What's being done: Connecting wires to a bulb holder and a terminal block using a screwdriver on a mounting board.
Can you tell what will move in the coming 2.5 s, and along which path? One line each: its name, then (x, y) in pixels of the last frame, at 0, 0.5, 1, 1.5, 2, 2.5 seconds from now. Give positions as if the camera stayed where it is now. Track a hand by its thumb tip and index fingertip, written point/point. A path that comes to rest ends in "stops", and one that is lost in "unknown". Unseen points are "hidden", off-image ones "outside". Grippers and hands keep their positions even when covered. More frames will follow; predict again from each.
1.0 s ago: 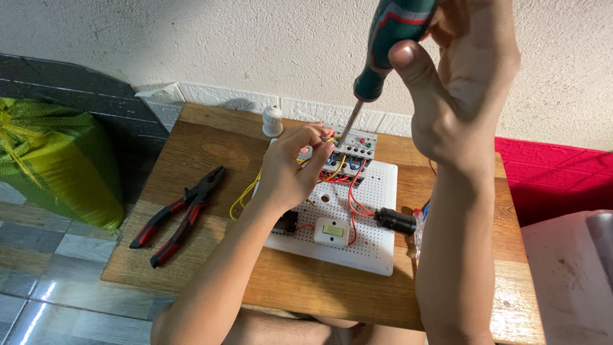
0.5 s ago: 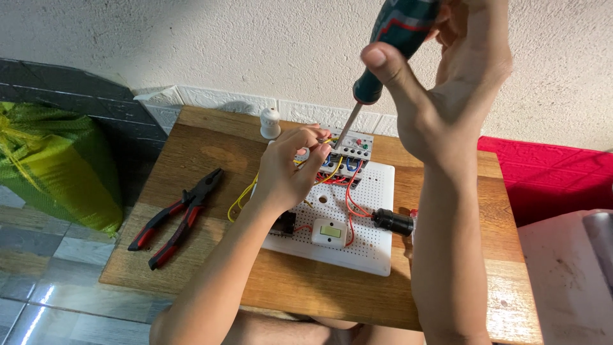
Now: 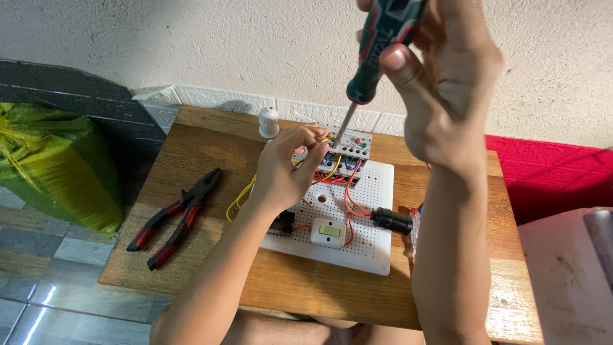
right hand: (388, 48)/outside (380, 33)/(402, 9) (413, 34)/(407, 2) (381, 31)/(399, 9) (411, 27)/outside (386, 24)/(412, 26)

